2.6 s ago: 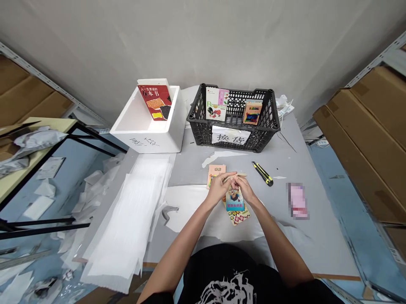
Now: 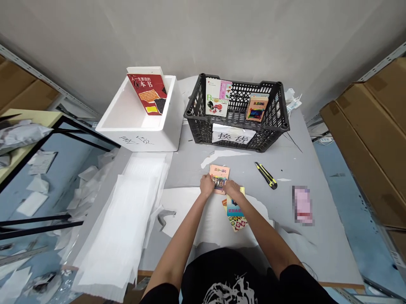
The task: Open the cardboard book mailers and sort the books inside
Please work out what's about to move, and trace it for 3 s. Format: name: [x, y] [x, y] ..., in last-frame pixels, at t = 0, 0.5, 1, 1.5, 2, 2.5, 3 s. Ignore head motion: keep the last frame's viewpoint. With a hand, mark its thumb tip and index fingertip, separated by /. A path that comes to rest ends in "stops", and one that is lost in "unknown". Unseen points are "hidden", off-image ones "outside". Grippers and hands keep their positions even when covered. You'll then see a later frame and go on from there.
small orange book: [219, 178] [223, 177] [227, 176] [226, 178] [226, 178] [226, 178] hidden
blue and yellow children's book: [235, 203] [237, 205] [259, 184] [245, 186] [230, 188] [230, 184] [228, 180]
left hand: [212, 179]/[212, 177] [218, 175]/[214, 175] [218, 175]/[222, 174] [237, 188]/[240, 191] [219, 172]/[221, 180] [228, 175]/[230, 176] [223, 167]/[225, 173]
right hand: [223, 186]/[223, 186] [239, 201]/[240, 191] [269, 188]/[268, 182] [245, 198]/[245, 191] [245, 196]/[240, 199] [238, 178]/[234, 181] [236, 176]/[232, 178]

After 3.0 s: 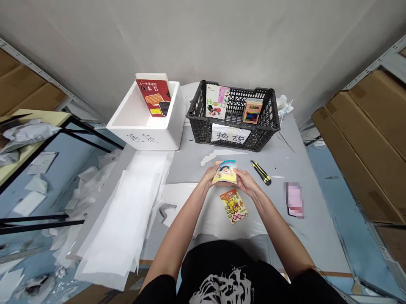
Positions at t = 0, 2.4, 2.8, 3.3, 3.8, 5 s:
blue and yellow children's book: [225, 172] [236, 173] stops
yellow cartoon book with orange band: [233, 206] [233, 206] [235, 199] [235, 196] [234, 192] [222, 188]
left hand: [221, 162]/[222, 168] [229, 177]/[229, 174] [223, 193]/[222, 192] [227, 193]/[228, 185] [228, 193]/[230, 191] [212, 180]/[215, 178]
right hand: [232, 168]/[229, 171] [240, 177]/[240, 176] [242, 196]/[243, 194] [237, 196]/[235, 197] [235, 193]/[232, 194] [228, 186]/[225, 188]

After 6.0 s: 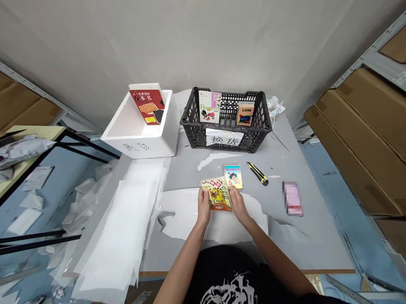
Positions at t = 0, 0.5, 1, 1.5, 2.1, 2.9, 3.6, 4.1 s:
small orange book: hidden hidden hidden [233, 157] [233, 157] [229, 173] [232, 173] [258, 99]
blue and yellow children's book: [233, 177] hidden hidden hidden [210, 169] [189, 189] stops
yellow cartoon book with orange band: [216, 193] [232, 178] [234, 175] [236, 175] [221, 177] [197, 188] hidden hidden
left hand: [208, 188]/[210, 190] [225, 179]/[226, 173] [227, 183]/[227, 175] [230, 174]/[229, 171] [212, 173]/[210, 174] [185, 187]/[181, 184] unknown
right hand: [230, 191]/[228, 196] [243, 183]/[238, 187] [241, 182]/[241, 180] [241, 182]/[240, 181] [229, 173]/[230, 176] [230, 177]/[234, 172] [237, 178]/[236, 175] [265, 99]/[270, 81]

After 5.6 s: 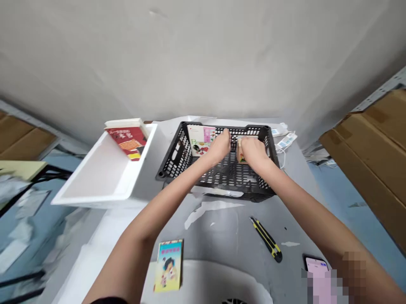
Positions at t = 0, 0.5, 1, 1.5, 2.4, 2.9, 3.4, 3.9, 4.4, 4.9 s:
blue and yellow children's book: [169, 265] [171, 271] [169, 271] [3, 203] [124, 182] [139, 187] [137, 186] [137, 186] hidden hidden
left hand: [226, 142]/[228, 140] [159, 264]/[157, 257] [159, 269]/[162, 261] outside/[9, 186] [129, 173]/[132, 169] [145, 180]/[145, 176] [111, 162]/[116, 159] outside/[171, 302] outside unknown
right hand: [242, 149]/[242, 147] [181, 278]/[186, 266] [169, 280]/[171, 269] [40, 190]/[49, 167] [122, 165]/[125, 156] [138, 200]/[146, 190] [161, 242]/[167, 233] outside/[200, 291] outside unknown

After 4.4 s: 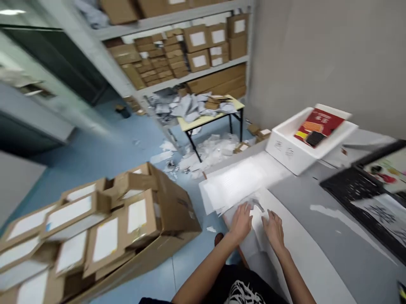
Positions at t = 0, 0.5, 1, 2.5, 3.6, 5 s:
cardboard mailer with white label and blue sticker: [74, 215] [74, 215] [74, 222] [324, 288] hidden [320, 282]
cardboard mailer with shiny tape: [134, 183] [134, 183] [134, 183] hidden [135, 187] [212, 198]
left hand: [250, 217]/[251, 205] [84, 233]/[77, 227] [36, 243]/[47, 236] [291, 285]/[284, 265] [113, 197]/[117, 192] [181, 216]/[189, 202]
right hand: [263, 217]/[266, 211] [125, 213]/[129, 202] [79, 216]/[99, 207] [352, 269]/[346, 262] [134, 186]/[140, 183] [224, 226]/[229, 211]

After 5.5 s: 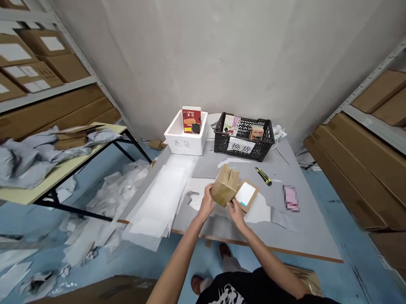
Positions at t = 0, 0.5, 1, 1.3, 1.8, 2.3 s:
cardboard mailer with shiny tape: [225, 186] [226, 187] [241, 196] hidden hidden hidden
left hand: [213, 199]/[214, 186] [217, 188]/[218, 184] [231, 203]/[226, 198] [148, 282]/[146, 273] unknown
right hand: [228, 202]/[226, 195] [247, 191]/[254, 189] unknown

